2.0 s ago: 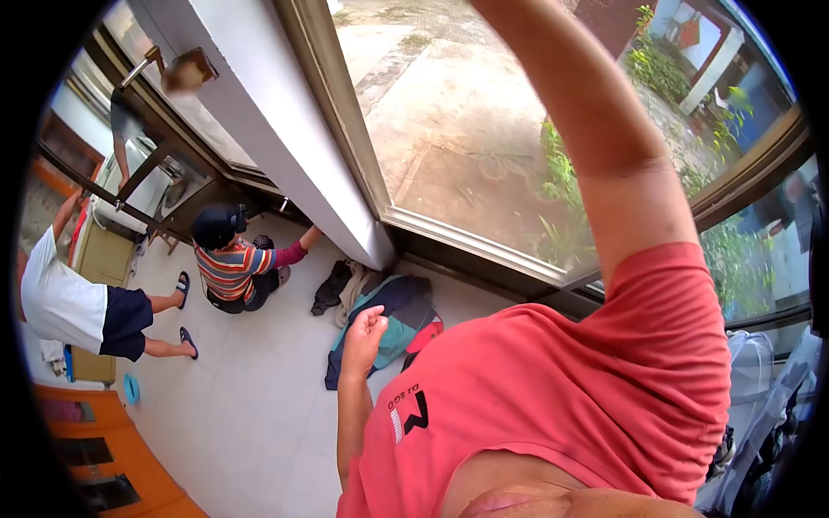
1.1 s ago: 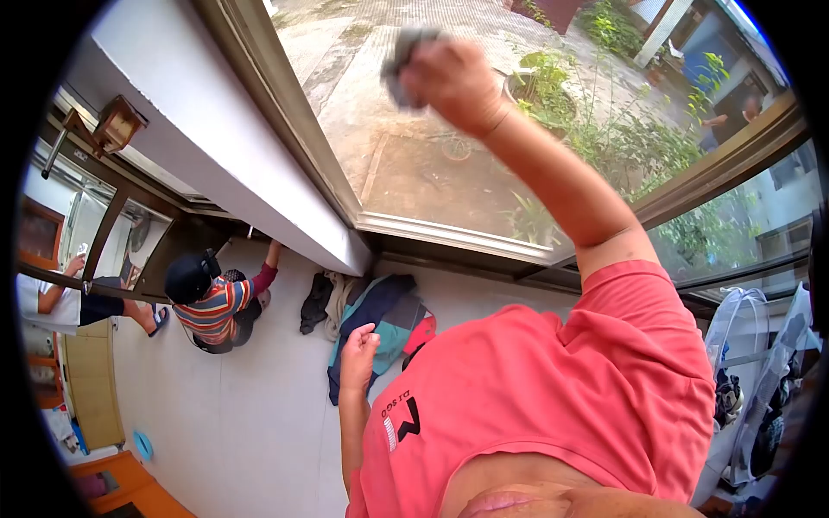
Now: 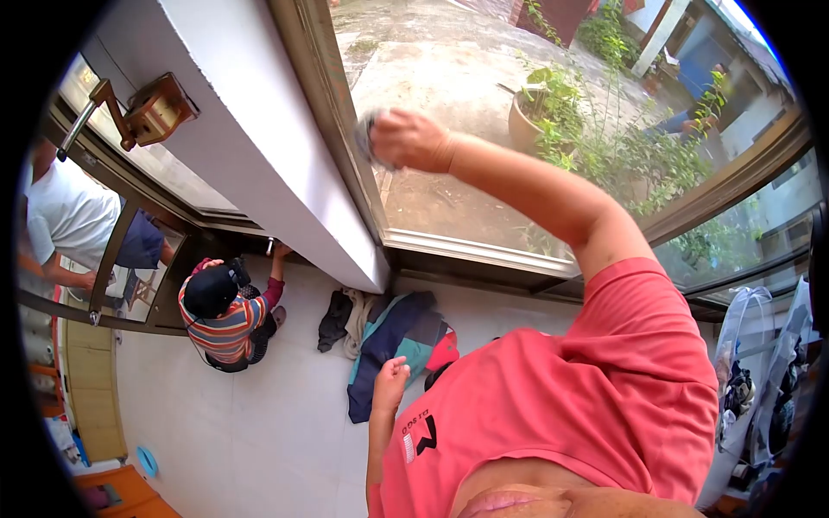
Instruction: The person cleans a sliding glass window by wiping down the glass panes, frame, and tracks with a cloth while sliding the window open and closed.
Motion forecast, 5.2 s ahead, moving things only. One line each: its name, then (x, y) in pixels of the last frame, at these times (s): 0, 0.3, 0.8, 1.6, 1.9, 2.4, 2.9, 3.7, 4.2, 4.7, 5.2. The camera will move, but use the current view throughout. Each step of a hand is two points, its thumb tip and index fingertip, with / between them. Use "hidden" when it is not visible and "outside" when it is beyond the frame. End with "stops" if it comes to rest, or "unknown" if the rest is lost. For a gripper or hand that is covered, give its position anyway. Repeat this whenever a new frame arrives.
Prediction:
grey-blue cleaning cloth: (370, 137) (341, 11) (386, 193) (506, 234) (522, 238) (533, 268) (707, 150) (664, 106) (676, 179) (724, 204) (711, 244)
left hand: (407, 367)/(405, 359) (399, 365)/(397, 357) (412, 373)/(409, 366) (474, 278)/(459, 255) (502, 258)/(491, 241) (508, 269)/(511, 266) (457, 306)/(451, 296) (434, 325)/(431, 317) (457, 304)/(454, 297) (483, 293)/(479, 288) (491, 294)/(486, 288)
right hand: (380, 141)/(379, 145) (352, 12)/(350, 13) (402, 206)/(405, 203) (519, 227)/(488, 216) (543, 217)/(510, 220) (543, 241)/(519, 246) (698, 139)/(706, 126) (647, 126)/(657, 136) (671, 198)/(675, 201) (711, 205)/(719, 204) (713, 241)/(722, 242)

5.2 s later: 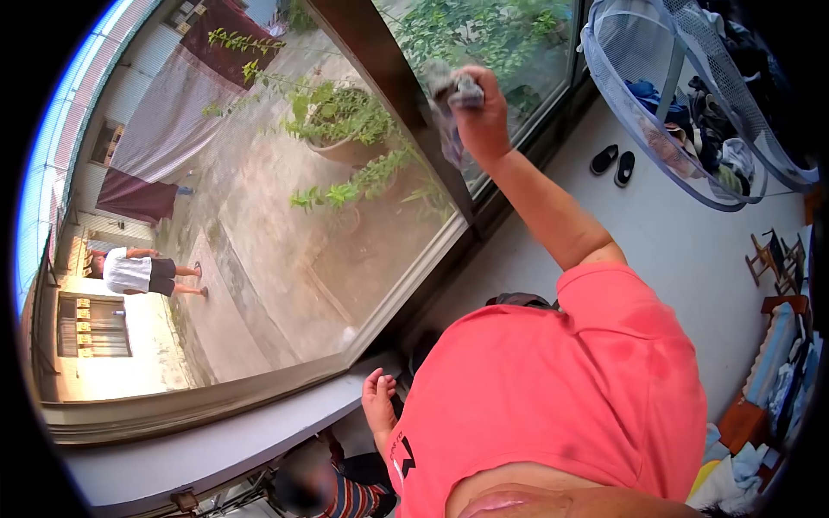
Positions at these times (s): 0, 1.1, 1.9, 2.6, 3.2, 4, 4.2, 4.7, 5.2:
grey-blue cleaning cloth: (451, 104) (487, 221) (480, 309) (451, 327) (471, 320) (447, 323) (446, 323) (457, 322) (451, 306)
left hand: (381, 377)/(380, 370) (458, 380)/(456, 375) (522, 404)/(526, 406) (544, 341)/(550, 338) (455, 348)/(454, 347) (444, 335)/(434, 332) (445, 335)/(437, 333) (453, 339)/(440, 339) (462, 369)/(455, 367)
right hand: (448, 95)/(455, 81) (481, 211)/(477, 207) (472, 305)/(470, 302) (445, 323)/(442, 322) (466, 314)/(467, 319) (446, 317)/(439, 321) (443, 315)/(437, 321) (451, 307)/(445, 320) (445, 292)/(438, 302)

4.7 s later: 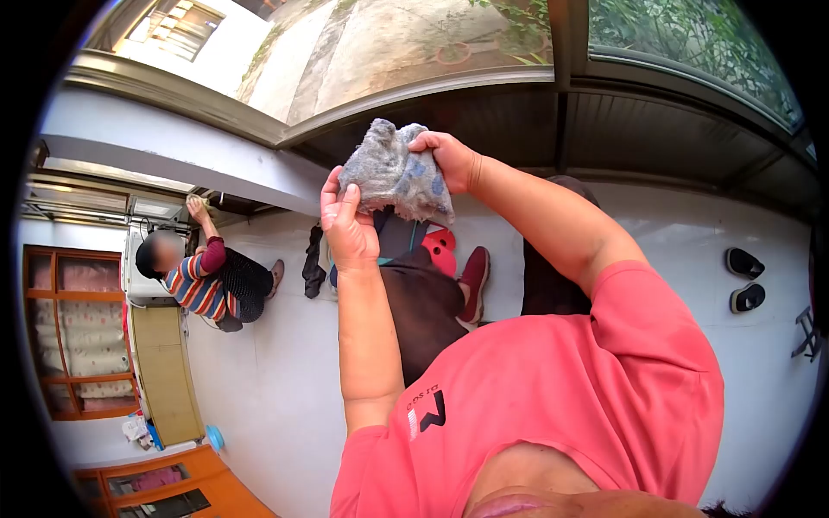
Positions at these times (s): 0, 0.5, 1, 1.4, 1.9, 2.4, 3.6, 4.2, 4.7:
grey-blue cleaning cloth: (395, 172) (419, 151) (427, 145) outside (530, 38) outside outside (265, 38) (240, 82)
left hand: (355, 185)/(342, 167) (343, 250)/(342, 239) (330, 262)/(328, 251) (394, 157)/(393, 145) (399, 140)/(399, 132) (400, 129)/(400, 123) (387, 127)/(388, 122) (372, 129)/(373, 125) (366, 126)/(369, 124)
right hand: (409, 144)/(385, 156) (428, 120)/(406, 127) (442, 108)/(414, 113) outside (517, 61)/(506, 51) outside outside (250, 16)/(241, 18) (247, 80)/(243, 80)

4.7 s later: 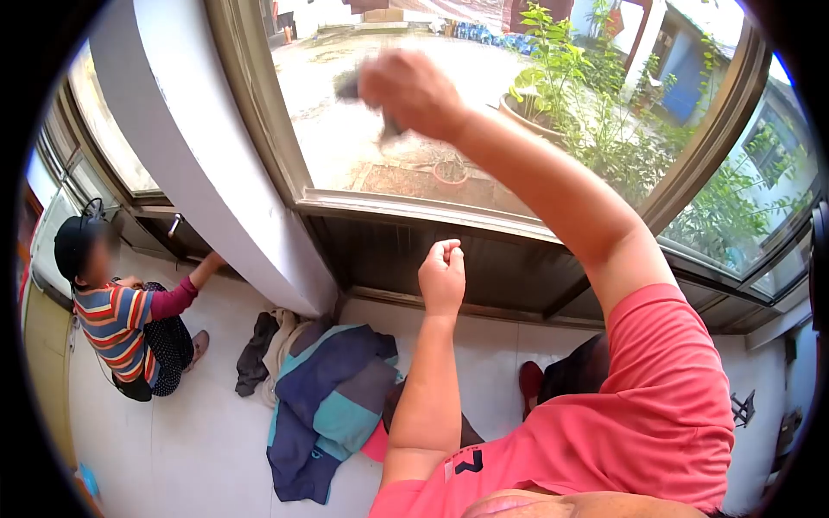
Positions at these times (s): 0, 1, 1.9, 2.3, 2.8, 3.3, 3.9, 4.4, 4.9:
grey-blue cleaning cloth: (365, 98) (261, 92) (376, 217) (507, 236) (313, 208) (473, 227) (616, 259) (706, 220) (620, 261)
left hand: (457, 248)/(456, 245) (454, 246)/(454, 242) (468, 284)/(456, 280) (455, 293)/(441, 288) (455, 299)/(446, 296) (455, 305)/(441, 297) (463, 316)/(449, 305) (473, 321)/(458, 308) (477, 321)/(463, 309)
right hand: (376, 104)/(372, 101) (270, 96)/(254, 94) (399, 245)/(390, 241) (520, 264)/(512, 260) (338, 235)/(335, 234) (487, 259)/(481, 256) (616, 287)/(613, 282) (704, 228)/(708, 223) (615, 279)/(612, 273)

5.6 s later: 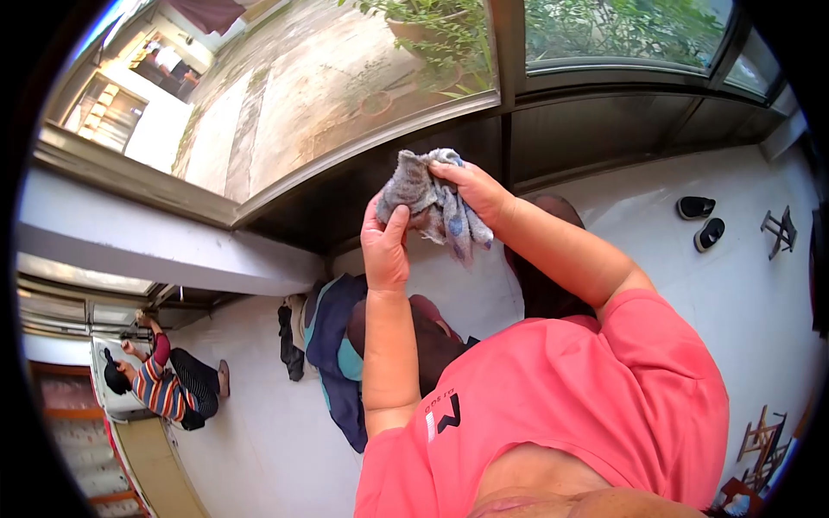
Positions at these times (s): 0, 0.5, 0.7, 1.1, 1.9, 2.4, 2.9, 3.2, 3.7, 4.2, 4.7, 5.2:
grey-blue cleaning cloth: (431, 201) (414, 236) (467, 226) (578, 125) (604, 57) (588, 40) (574, 45) (575, 50) (559, 51) (591, 52) (598, 59) (566, 61)
left hand: (398, 207)/(394, 185) (385, 234)/(398, 213) (444, 223)/(441, 212) (496, 198)/(488, 184) (503, 132)/(503, 128) (517, 132)/(516, 128) (528, 135)/(526, 132) (530, 140)/(529, 137) (530, 145)/(529, 142) (529, 147)/(528, 145) (536, 148)/(535, 145) (536, 146)/(535, 143)
right hand: (435, 163)/(419, 167) (452, 218)/(438, 232) (482, 212)/(469, 208) (591, 129)/(591, 118) (594, 65)/(603, 58) (580, 48)/(588, 42) (570, 55)/(572, 50) (568, 59)/(572, 55) (554, 64)/(548, 50) (581, 66)/(581, 54) (591, 71)/(594, 56) (564, 73)/(560, 58)

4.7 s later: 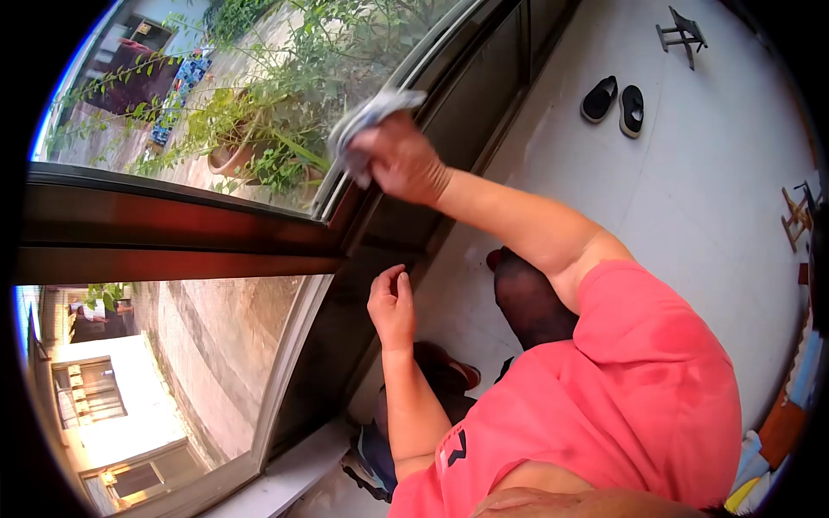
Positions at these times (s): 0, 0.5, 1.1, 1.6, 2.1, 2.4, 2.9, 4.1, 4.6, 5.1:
grey-blue cleaning cloth: (369, 128) (338, 177) (375, 109) (355, 149) (400, 151) (408, 138) (412, 127) (418, 124) (430, 117) (425, 118)
sliding glass window pane: (253, 91) (253, 91) (253, 91) (253, 91) outside outside (192, 29) (194, 90) (127, 148) (136, 173)
left hand: (402, 274)/(400, 268) (400, 275)/(397, 267) (385, 281)/(382, 275) (388, 281)/(380, 271) (271, 217)/(253, 203) (280, 225)/(257, 210) (278, 241)/(240, 243) (281, 214)/(235, 149) (388, 117)/(383, 31) (343, 136)/(316, 66)
right hand: (376, 148)/(358, 137) (350, 190)/(327, 190) (373, 132)/(354, 118) (367, 158)/(354, 134) (413, 118)/(407, 128) (419, 110)/(419, 118) (431, 97)/(416, 103) (431, 95)/(428, 106) (445, 91)/(437, 95) (444, 90)/(428, 93)

